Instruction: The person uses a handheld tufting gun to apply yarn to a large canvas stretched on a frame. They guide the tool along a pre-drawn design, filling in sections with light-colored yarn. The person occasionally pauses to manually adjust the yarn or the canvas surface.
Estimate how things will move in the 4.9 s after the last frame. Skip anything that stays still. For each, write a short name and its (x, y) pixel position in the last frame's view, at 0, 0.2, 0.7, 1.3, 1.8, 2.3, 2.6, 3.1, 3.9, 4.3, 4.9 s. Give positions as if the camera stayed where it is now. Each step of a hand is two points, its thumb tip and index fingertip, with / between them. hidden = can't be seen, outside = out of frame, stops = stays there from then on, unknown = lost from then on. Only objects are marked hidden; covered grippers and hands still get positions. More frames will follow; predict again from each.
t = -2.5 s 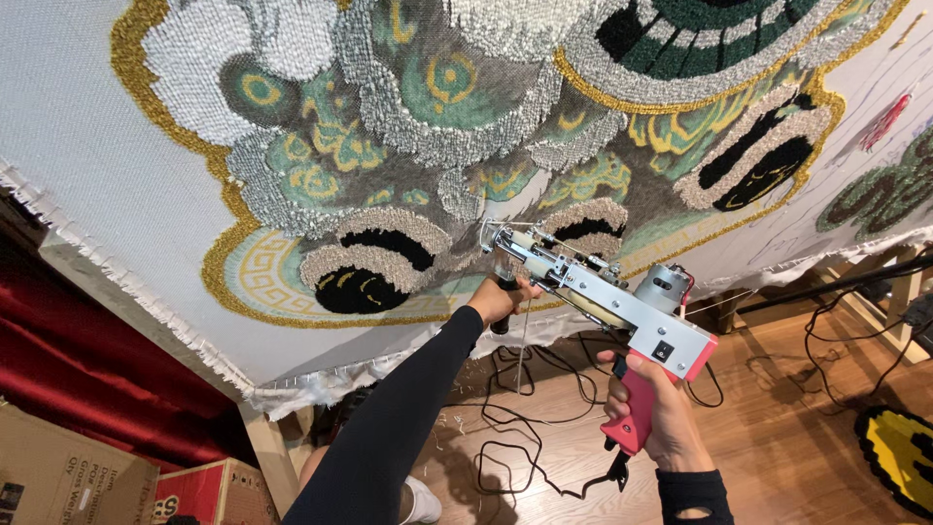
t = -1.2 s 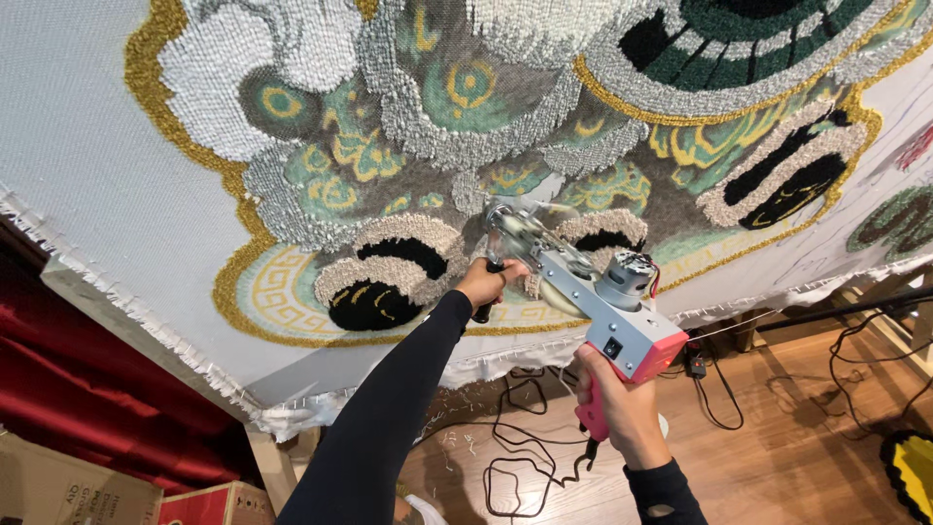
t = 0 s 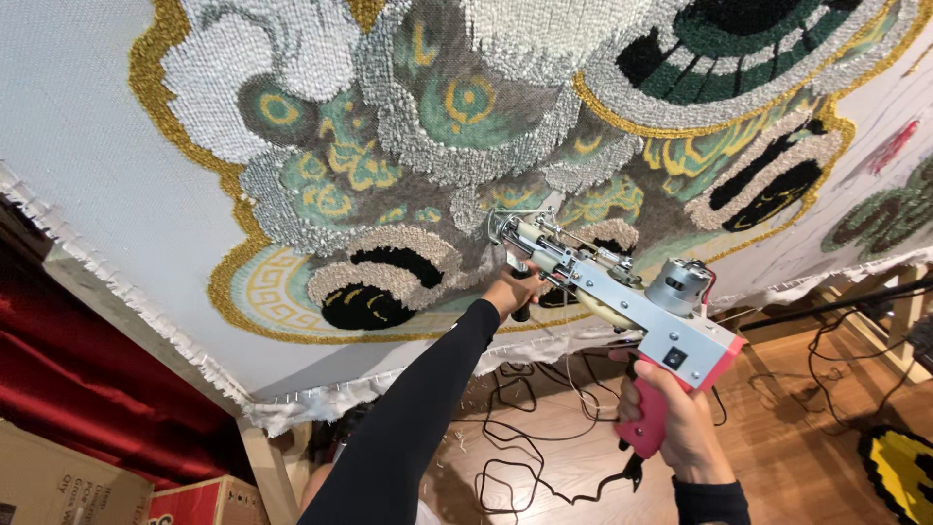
pink and silver tufting gun: (630, 306) (643, 313) (656, 323) (664, 336) (639, 331) (630, 326) (622, 316) (591, 303) (581, 296) (587, 291) (640, 299)
left hand: (543, 280)/(536, 276) (556, 284)/(551, 283) (557, 285)/(553, 285) (568, 307)/(565, 309) (549, 315)/(545, 321) (538, 311)/(540, 316) (538, 300)/(537, 311) (522, 285)/(521, 290) (511, 263)/(504, 275) (512, 258)/(507, 270) (549, 280)/(549, 275)
right hand: (642, 368)/(618, 358) (657, 375)/(632, 364) (667, 388)/(640, 375) (683, 403)/(648, 390) (660, 392)/(627, 385) (649, 385)/(618, 380) (636, 374)/(606, 372) (599, 359)/(595, 359) (580, 348)/(571, 350) (582, 343)/(576, 350) (656, 363)/(637, 357)

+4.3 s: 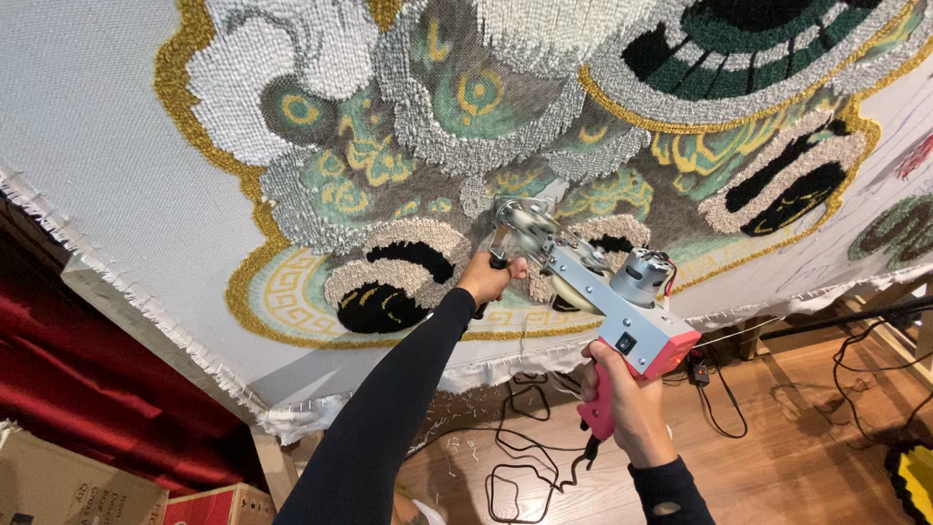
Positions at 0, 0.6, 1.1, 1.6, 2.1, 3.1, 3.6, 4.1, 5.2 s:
pink and silver tufting gun: (601, 295) (655, 303) (690, 310) (752, 314) (779, 329) (737, 253) (519, 255) (519, 305) (619, 263)
light-colored yarn strand: (553, 363) (553, 363) (553, 363) (553, 363) (553, 363) (627, 323) hidden hidden (519, 393)
left hand: (525, 262)/(520, 273) (562, 284)/(562, 278) (582, 285)/(583, 289) (626, 278)/(627, 282) (643, 323)/(616, 283) (584, 254)/(578, 246) (437, 279)/(438, 287) (440, 315)/(438, 321) (517, 297)/(520, 301)
right hand: (596, 348)/(590, 355) (672, 368)/(652, 362) (721, 383)/(687, 375) (798, 392)/(754, 374) (846, 408)/(790, 384) (668, 393)/(682, 393) unknown

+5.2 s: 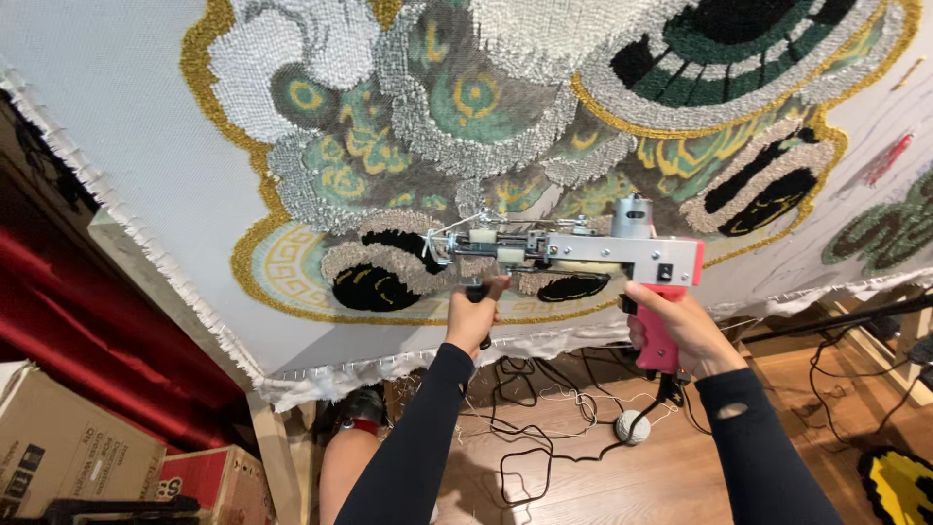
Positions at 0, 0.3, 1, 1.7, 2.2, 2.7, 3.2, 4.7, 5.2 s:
pink and silver tufting gun: (598, 252) (608, 262) (642, 293) (627, 316) (619, 308) (600, 297) (563, 290) stops
left hand: (504, 282)/(507, 287) (514, 291)/(513, 297) (536, 300)/(531, 297) (537, 306)/(525, 319) (529, 300)/(517, 311) (515, 290)/(504, 296) (488, 269)/(467, 279) (482, 260)/(465, 268) (481, 254)/(465, 261)
right hand: (629, 287)/(635, 299) (640, 297)/(643, 306) (665, 340)/(644, 352) (640, 366)/(629, 371) (628, 356)/(620, 362) (603, 343)/(598, 350) (553, 338)/(551, 339) (546, 346)/(549, 350) (549, 341)/(555, 350)

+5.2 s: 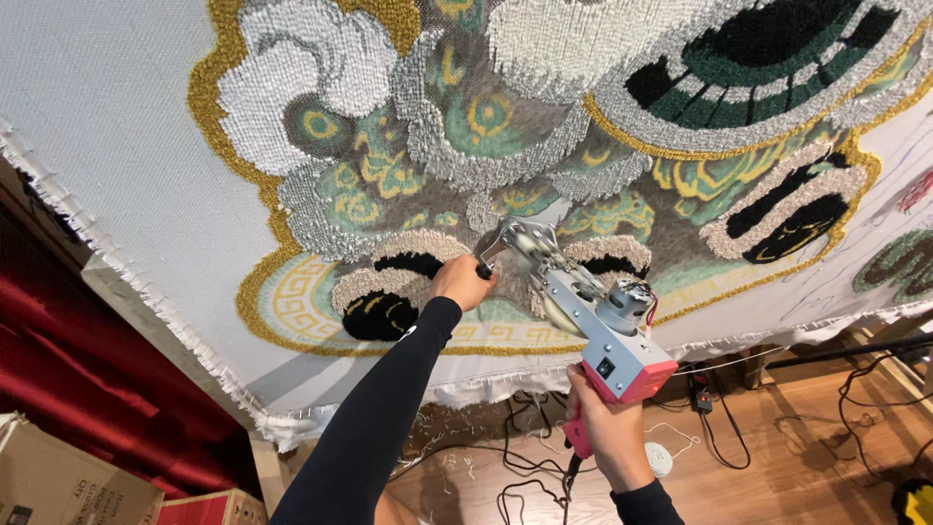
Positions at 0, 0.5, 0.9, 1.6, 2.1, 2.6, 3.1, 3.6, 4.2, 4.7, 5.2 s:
pink and silver tufting gun: (586, 318) (597, 314) (650, 335) (666, 361) (643, 356) (635, 348) (613, 324) (594, 320) (589, 327) (587, 319) (587, 311)
left hand: (496, 277)/(478, 284) (513, 281)/(491, 290) (563, 307)/(568, 313) (569, 328)/(565, 340) (539, 343)/(543, 344) (535, 339)/(538, 340) (526, 316)/(518, 316) (520, 302)/(499, 310) (524, 291)/(504, 309) (520, 284)/(501, 295) (520, 277)/(498, 286)
right hand: (572, 373)/(578, 382) (584, 374)/(586, 371) (650, 406)/(638, 388) (669, 438)/(654, 420) (648, 429)/(630, 412) (639, 420)/(621, 405) (609, 394)/(595, 381) (580, 380)/(574, 375) (580, 384)/(579, 380) (583, 383)/(578, 372) (582, 373)/(581, 366)

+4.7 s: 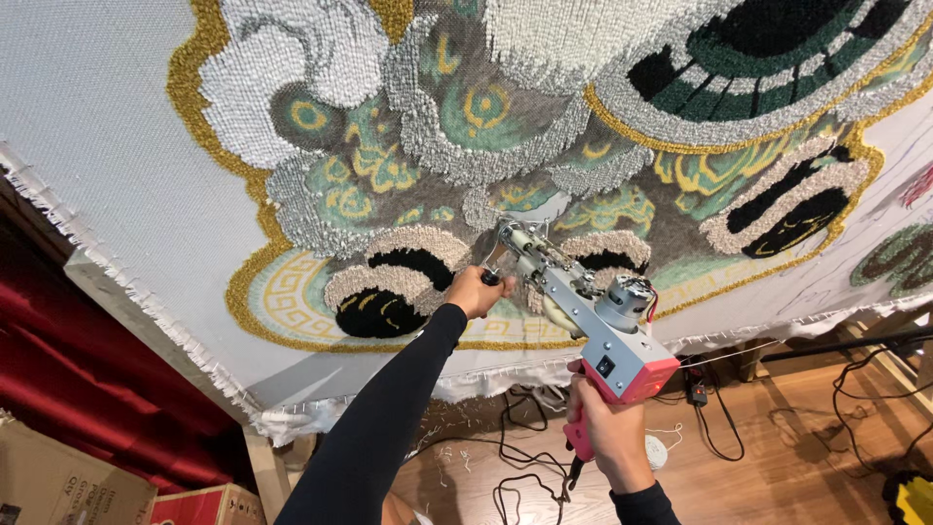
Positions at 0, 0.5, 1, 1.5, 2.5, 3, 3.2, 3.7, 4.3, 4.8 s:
pink and silver tufting gun: (583, 316) (584, 308) (616, 319) (681, 345) (642, 336) (621, 325) (587, 319) (592, 319) (594, 310) (618, 314)
left hand: (516, 281)/(495, 291) (516, 273)/(493, 282) (543, 289)/(535, 269) (582, 315)/(573, 313) (557, 325)/(551, 331) (543, 312)/(540, 319) (530, 296)/(525, 303) (525, 283)/(520, 292) (525, 274)/(516, 289) (546, 283)/(544, 275)
right hand: (579, 383)/(574, 372) (579, 373)/(577, 365) (613, 391)/(610, 389) (681, 427)/(661, 400) (648, 410)/(628, 391) (617, 394)/(607, 377) (583, 385)/(579, 370) (584, 381)/(580, 378) (585, 377)/(583, 370) (613, 386)/(606, 372)

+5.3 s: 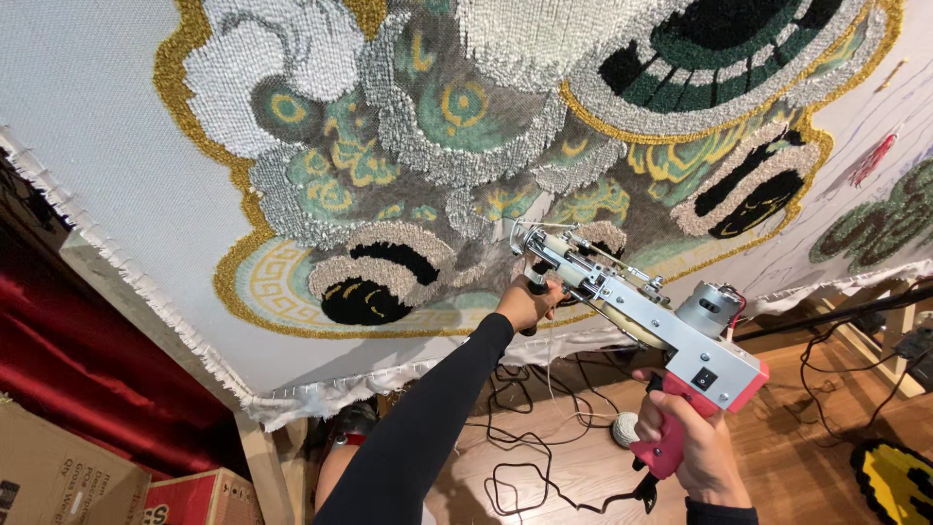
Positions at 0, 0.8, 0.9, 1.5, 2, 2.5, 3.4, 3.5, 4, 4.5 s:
pink and silver tufting gun: (656, 321) (622, 320) (620, 317) (586, 303) (574, 306) (576, 300) (610, 291) (625, 296) (658, 312) (632, 317)
left hand: (561, 292)/(560, 293) (539, 310)/(539, 317) (536, 308)/(540, 312) (524, 286)/(521, 298) (513, 276)/(505, 283) (511, 270)/(512, 274) (538, 273)/(536, 268) (547, 278)/(546, 280) (568, 292)/(566, 293) (555, 308)/(551, 316)
right hand: (656, 394)/(638, 375) (627, 389)/(610, 375) (625, 385)/(609, 371) (582, 363)/(576, 353) (567, 361)/(564, 357) (565, 356)/(561, 351) (607, 357)/(602, 350) (624, 361)/(619, 357) (659, 387)/(639, 367) (637, 385)/(620, 370)

